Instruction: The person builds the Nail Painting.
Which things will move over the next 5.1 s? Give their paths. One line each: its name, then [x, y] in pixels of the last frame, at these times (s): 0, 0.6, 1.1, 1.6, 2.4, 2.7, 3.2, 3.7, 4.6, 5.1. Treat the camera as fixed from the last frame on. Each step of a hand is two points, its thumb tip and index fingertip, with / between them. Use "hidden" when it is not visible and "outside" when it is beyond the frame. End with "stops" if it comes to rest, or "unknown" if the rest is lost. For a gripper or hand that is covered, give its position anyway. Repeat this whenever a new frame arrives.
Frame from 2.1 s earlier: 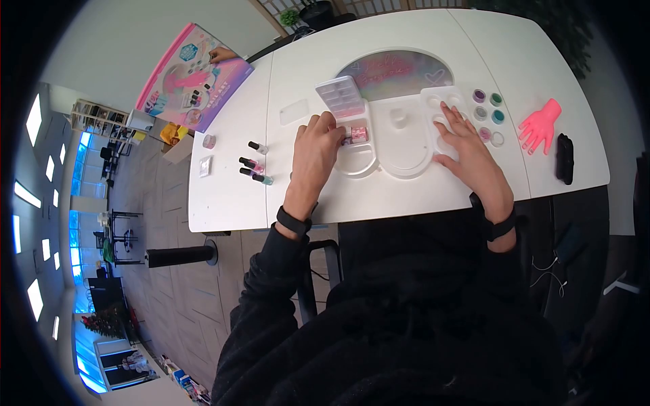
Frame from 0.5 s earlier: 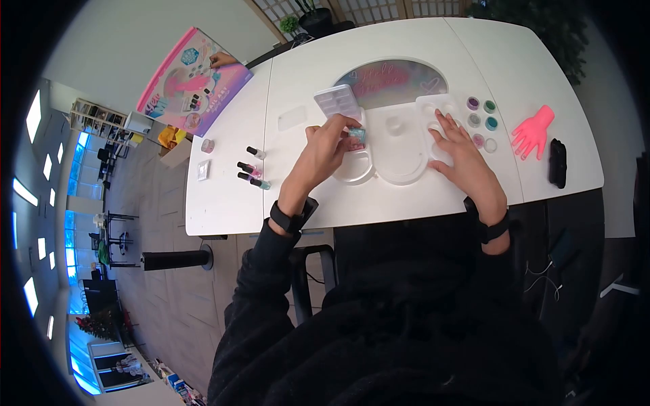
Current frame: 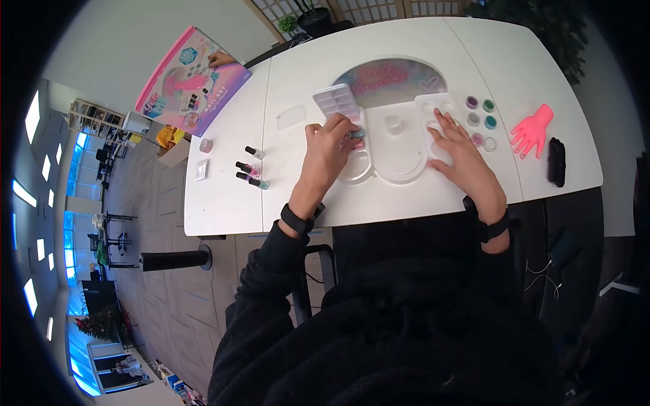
tiny fake nail: hidden hidden hidden hidden hidden hidden hidden hidden [392, 159] [406, 148]
left hand: [355, 141]/[356, 130] [352, 137]/[354, 130] [350, 141]/[354, 135] [347, 137]/[352, 132] [348, 148]/[352, 136] [341, 147]/[349, 131] [346, 166]/[367, 118] [360, 166]/[362, 111] [365, 178]/[377, 130] [358, 163]/[374, 127]
right hand: [432, 159]/[429, 126] [430, 159]/[430, 127] [430, 160]/[429, 128] [429, 161]/[429, 127] [430, 160]/[429, 127] [430, 160]/[430, 128] [431, 159]/[430, 128] [431, 159]/[430, 128] [400, 157]/[396, 148] [413, 148]/[410, 139]

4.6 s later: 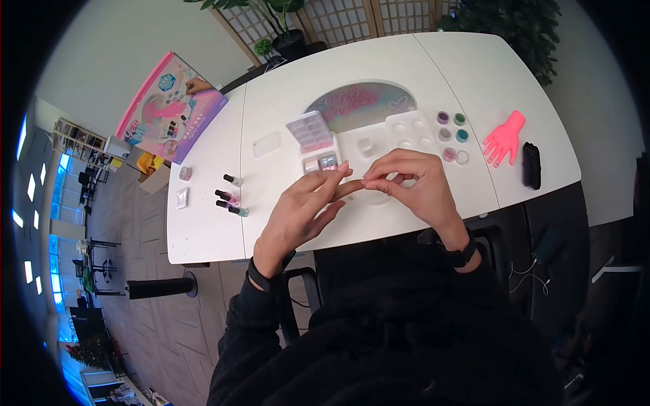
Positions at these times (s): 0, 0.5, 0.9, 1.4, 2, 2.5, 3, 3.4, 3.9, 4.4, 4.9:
pink practice hand: [505, 138] [505, 138] [505, 138] [505, 138] [505, 138] [503, 133] [493, 127] [491, 123] [496, 117] [406, 130] [406, 134]
tiny fake nail: [364, 183] [378, 170] [363, 173] [363, 160] [369, 182] [382, 179] [377, 182] [367, 186] [357, 180] [373, 182] [373, 180]
left hand: [339, 203]/[348, 156] [331, 189]/[345, 154] [360, 176]/[357, 162] [360, 162]/[357, 158] [364, 182]/[360, 180] [379, 178]/[372, 178] [371, 179]/[365, 177] [362, 184]/[356, 181] [351, 179]/[346, 179] [369, 180]/[363, 182] [369, 176]/[359, 176]
right hand: [372, 180]/[368, 172] [385, 170]/[381, 161] [378, 170]/[372, 150] [384, 170]/[375, 140] [415, 156]/[406, 142] [485, 158]/[488, 135] [481, 155]/[503, 130] [478, 126]/[506, 113] [483, 127]/[496, 116] [392, 150]/[409, 122] [390, 151]/[412, 128]

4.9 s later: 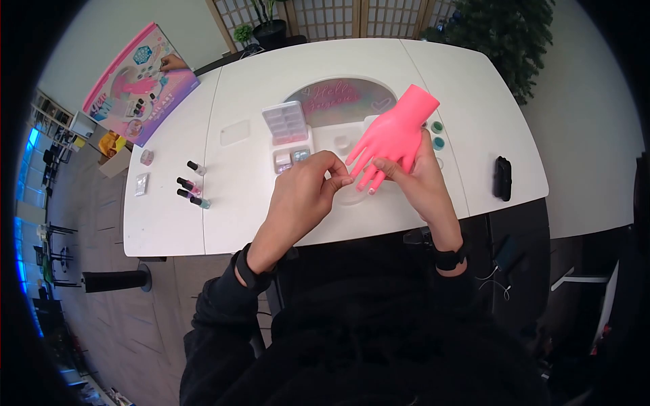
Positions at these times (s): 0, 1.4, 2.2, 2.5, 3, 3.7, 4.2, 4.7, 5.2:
pink practice hand: [394, 135] [383, 141] [379, 142] [379, 142] [375, 146] [344, 144] stops
tiny fake nail: [351, 179] [351, 186] [345, 191] [344, 192] [348, 197] hidden hidden hidden hidden
left hand: [348, 175]/[337, 174] [353, 186]/[348, 185] [350, 195]/[343, 187] [348, 197]/[341, 188] [323, 185]/[333, 159] [343, 150]/[337, 119] [347, 155]/[345, 132] [345, 154]/[346, 133] [256, 141]/[255, 123]
right hand: [374, 151]/[396, 130] [370, 157]/[387, 133] [367, 159]/[382, 132] [368, 159]/[381, 131] [365, 164]/[378, 132] [350, 153]/[347, 135] [351, 153]/[348, 141] [352, 154]/[353, 131] [377, 154]/[383, 132]

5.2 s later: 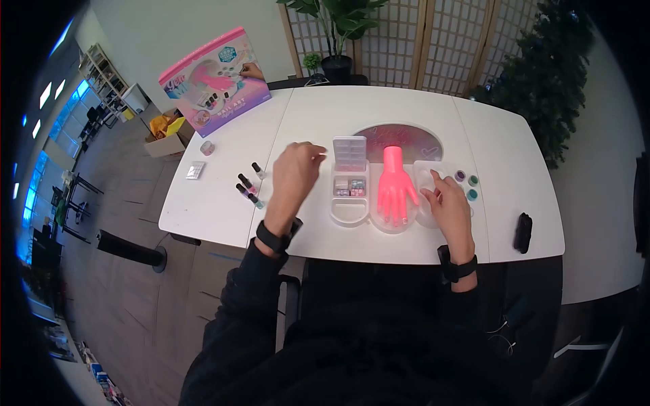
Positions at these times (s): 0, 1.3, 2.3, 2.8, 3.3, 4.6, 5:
purple nail polish bottle: [244, 190] [244, 190] [244, 190] [235, 184] [339, 202] stops
magenta nail polish bottle: [251, 186] [251, 186] [251, 186] [251, 186] [251, 186] [249, 183] [260, 163]
left hand: [324, 160]/[325, 146] [325, 195]/[328, 164] [244, 175]/[241, 167] [233, 183]/[230, 177] [336, 201]/[339, 188] [241, 172]/[241, 169] [247, 159]/[249, 151]

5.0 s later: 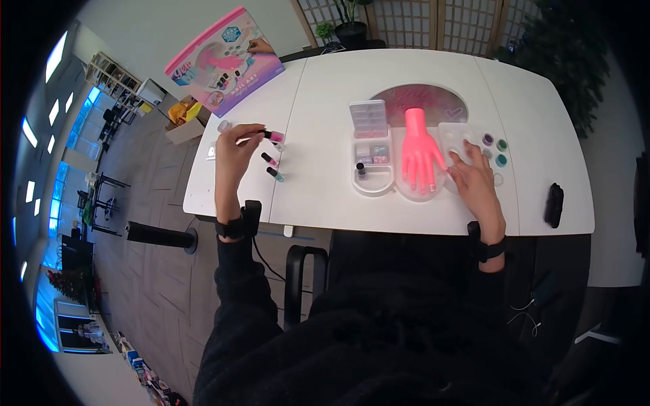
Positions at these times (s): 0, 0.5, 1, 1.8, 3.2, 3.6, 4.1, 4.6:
magenta nail polish bottle: [274, 136] [373, 171] stops
white nail polish bottle: [276, 144] [276, 144] [310, 150] [382, 166] stops
teal nail polish bottle: [275, 175] [275, 175] [275, 175] [275, 175] [324, 172] [363, 183] [370, 180] [371, 181]
left hand: [261, 134]/[262, 125] [369, 170]/[376, 160] [320, 131]/[319, 117] [379, 169]/[387, 146] [316, 168]/[318, 157] [356, 183]/[367, 176] [354, 179]/[369, 177] [364, 182]/[373, 177]

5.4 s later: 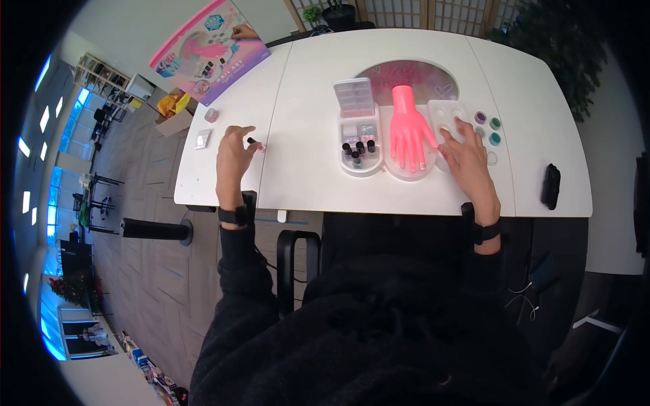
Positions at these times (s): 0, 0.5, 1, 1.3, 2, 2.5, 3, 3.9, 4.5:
light pink nail polish bottle: [256, 144] [363, 160] [372, 146] [368, 148] [359, 152] [353, 154] [353, 154] hidden hidden
purple glitter jar: [480, 118] [480, 118] [480, 118] [480, 118] [480, 117] [457, 112] [436, 117] stops
green glitter jar: [495, 123] [495, 123] [495, 123] [495, 123] hidden hidden hidden [494, 122] [457, 116]
left hand: [252, 137]/[253, 124] [351, 159]/[358, 145] [367, 160]/[373, 152] [385, 163]/[397, 148] [422, 172]/[427, 139] [408, 160]/[422, 140] [407, 164]/[419, 143] stops
right hand: [442, 146]/[443, 128] [442, 146]/[442, 128] [441, 146]/[442, 128] [440, 147]/[441, 129] [481, 117]/[477, 108] [453, 114]/[456, 103] [439, 120]/[435, 106] [492, 127]/[492, 117] [460, 122]/[458, 111]

